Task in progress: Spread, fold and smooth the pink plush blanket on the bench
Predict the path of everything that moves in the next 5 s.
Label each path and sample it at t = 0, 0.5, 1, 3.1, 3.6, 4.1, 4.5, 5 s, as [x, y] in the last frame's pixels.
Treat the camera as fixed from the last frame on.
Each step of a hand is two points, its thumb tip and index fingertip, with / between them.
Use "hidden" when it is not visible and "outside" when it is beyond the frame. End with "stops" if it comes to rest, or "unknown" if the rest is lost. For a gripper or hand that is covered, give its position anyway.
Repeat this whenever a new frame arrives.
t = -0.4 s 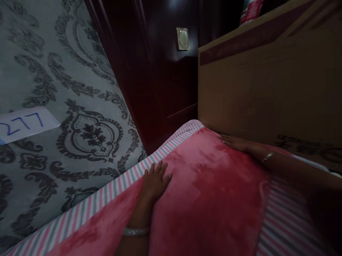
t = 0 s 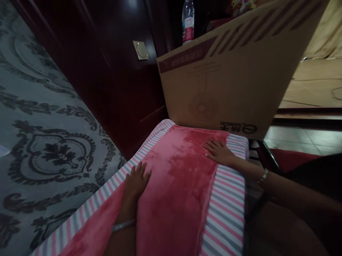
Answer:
pink plush blanket: [163, 203] [163, 203] [163, 203] outside [145, 254] [163, 216] [167, 214] [165, 211]
left hand: [148, 171]/[145, 163] [171, 232]/[169, 206] outside unknown
right hand: [201, 155]/[198, 145] [206, 151]/[204, 145] [211, 200]/[196, 188] outside outside outside outside outside

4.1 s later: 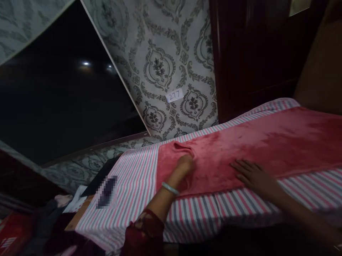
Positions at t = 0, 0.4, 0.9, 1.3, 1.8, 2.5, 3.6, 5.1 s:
pink plush blanket: [243, 151] [248, 150] [242, 153] [235, 156] [237, 155] [236, 157] [236, 157] [241, 155]
left hand: [195, 166]/[197, 163] [201, 182]/[199, 167] [197, 186]/[200, 175] [201, 188]/[203, 181] [206, 188]/[209, 182] [178, 161]/[174, 153] [178, 150]/[174, 146] [167, 169]/[164, 162]
right hand: [236, 176]/[229, 165] [232, 168]/[227, 161] [192, 144]/[192, 141] [187, 143]/[184, 138] [192, 141]/[190, 138] [184, 148]/[185, 141] [180, 152]/[181, 144] [205, 178]/[200, 167]

